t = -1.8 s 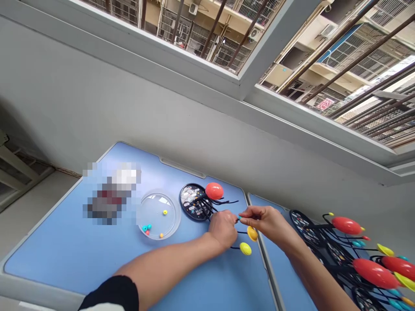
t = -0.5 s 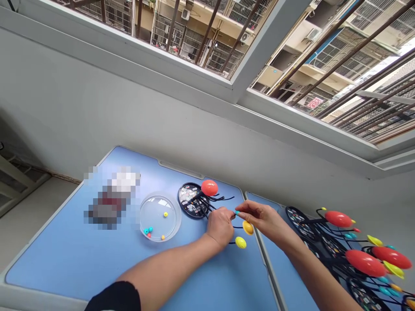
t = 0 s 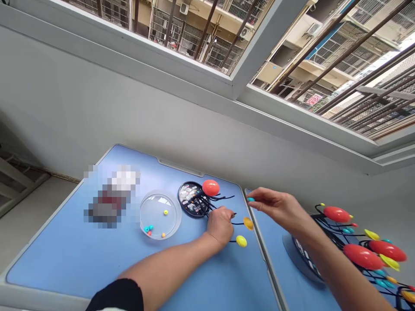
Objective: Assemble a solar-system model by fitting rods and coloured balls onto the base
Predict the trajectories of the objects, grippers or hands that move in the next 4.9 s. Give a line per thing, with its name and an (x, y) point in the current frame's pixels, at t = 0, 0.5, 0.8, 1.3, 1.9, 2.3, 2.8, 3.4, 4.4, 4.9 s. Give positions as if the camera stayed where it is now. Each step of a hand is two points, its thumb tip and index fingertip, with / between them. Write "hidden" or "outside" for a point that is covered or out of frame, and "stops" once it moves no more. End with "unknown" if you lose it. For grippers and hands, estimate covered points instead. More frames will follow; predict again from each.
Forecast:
teal ball: (250, 200) (167, 223) (161, 224) (152, 225) stops
teal ball: (151, 228) (151, 228) (150, 227) (195, 205) (238, 204) (236, 208) stops
right hand: (247, 204)/(246, 202) (171, 224)/(162, 228) (154, 229)/(147, 232) (193, 208)/(193, 207) (240, 204)/(237, 202) (236, 208)/(238, 209) (235, 211)/(238, 211) (233, 213)/(241, 216) (201, 218)/(197, 218) (168, 209)/(169, 221)

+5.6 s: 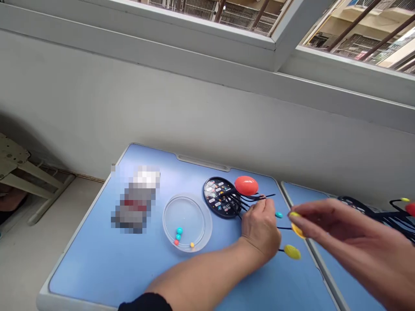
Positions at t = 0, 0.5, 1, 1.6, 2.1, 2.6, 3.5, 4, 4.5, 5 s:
small teal ball: (178, 237) (178, 237) (178, 237) (178, 237) (178, 237) (178, 237) (178, 237) (226, 219) (297, 193) (269, 188)
small yellow ball: (294, 215) (277, 193) (282, 197) (281, 202) (281, 203) (276, 205) (275, 200) stops
left hand: (272, 217)/(276, 208) (265, 212)/(270, 197) (265, 205)/(270, 197) (266, 208)/(272, 209) (265, 210)/(273, 212) (266, 208)/(273, 215) unknown
right hand: (290, 220)/(293, 219) (281, 194)/(280, 191) (287, 198)/(283, 195) (285, 205)/(282, 200) (280, 207)/(282, 203) (273, 205)/(280, 209) (203, 229)/(203, 246) (183, 232)/(188, 247) (298, 196)/(296, 192) (276, 191)/(270, 186)

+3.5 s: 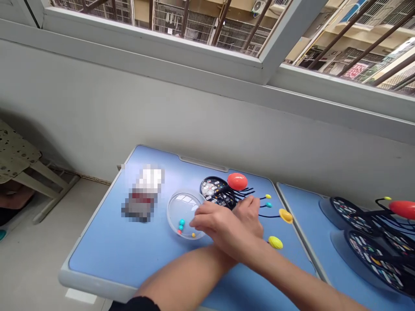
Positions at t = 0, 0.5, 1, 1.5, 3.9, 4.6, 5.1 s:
teal ball: (182, 222) (182, 222) (182, 222) (182, 222) (226, 207) (264, 196) (266, 204)
small teal ball: (181, 227) (224, 210) (284, 186) (263, 184) (201, 226) stops
right hand: (203, 217)/(203, 231) (186, 221)/(190, 234) (283, 187)/(282, 184) (267, 185)/(263, 182) (232, 211)/(226, 210) (266, 199)/(262, 196) (271, 207)/(263, 202)

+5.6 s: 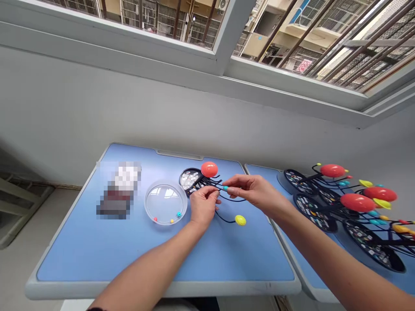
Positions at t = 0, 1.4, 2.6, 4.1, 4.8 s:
left hand: (216, 192)/(220, 191) (216, 192)/(223, 192) (214, 198)/(216, 182) (155, 224)/(167, 215) (165, 230)/(172, 220)
right hand: (225, 190)/(223, 187) (218, 186)/(221, 194) (231, 218)/(223, 217) (217, 223)/(211, 226) (190, 198)/(196, 209)

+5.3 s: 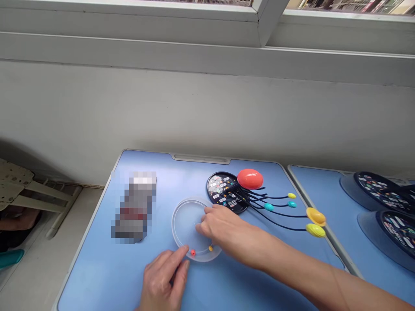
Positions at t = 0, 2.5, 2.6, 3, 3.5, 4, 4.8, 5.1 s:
small red ball: (193, 252) hidden (242, 244) (259, 235) (283, 215) (287, 223) (272, 207) (269, 205)
right hand: (215, 234)/(214, 244) (246, 243)/(241, 242) (247, 243)/(242, 241) (267, 232)/(253, 207) (293, 220)/(280, 214) (305, 230)/(295, 220) (277, 211)/(270, 209) (273, 210)/(266, 206)

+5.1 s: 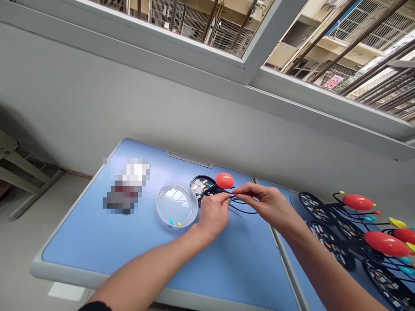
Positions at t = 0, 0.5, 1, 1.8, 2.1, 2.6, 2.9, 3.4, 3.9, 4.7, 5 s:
small teal ball: (171, 223) (171, 223) (171, 223) (172, 221) (171, 213) (254, 183) (251, 187) (245, 187) (257, 198) (233, 195) (233, 195)
left hand: (229, 198)/(238, 205) (229, 199)/(240, 202) (229, 197)/(239, 201) (200, 282)/(216, 289) (197, 279)/(213, 287) (239, 225)/(234, 222) (233, 201)/(232, 194) (236, 195)/(235, 196) (229, 195)/(229, 196) (221, 195)/(222, 198) (222, 196)/(223, 199)
right hand: (235, 193)/(232, 194) (237, 193)/(236, 202) (234, 192)/(234, 205) (179, 219)/(171, 223) (177, 216)/(172, 221) (255, 183)/(252, 182) (250, 187)/(249, 187) (247, 186)/(244, 188) (261, 198)/(256, 195) (236, 197)/(233, 192) (236, 196)/(234, 194)

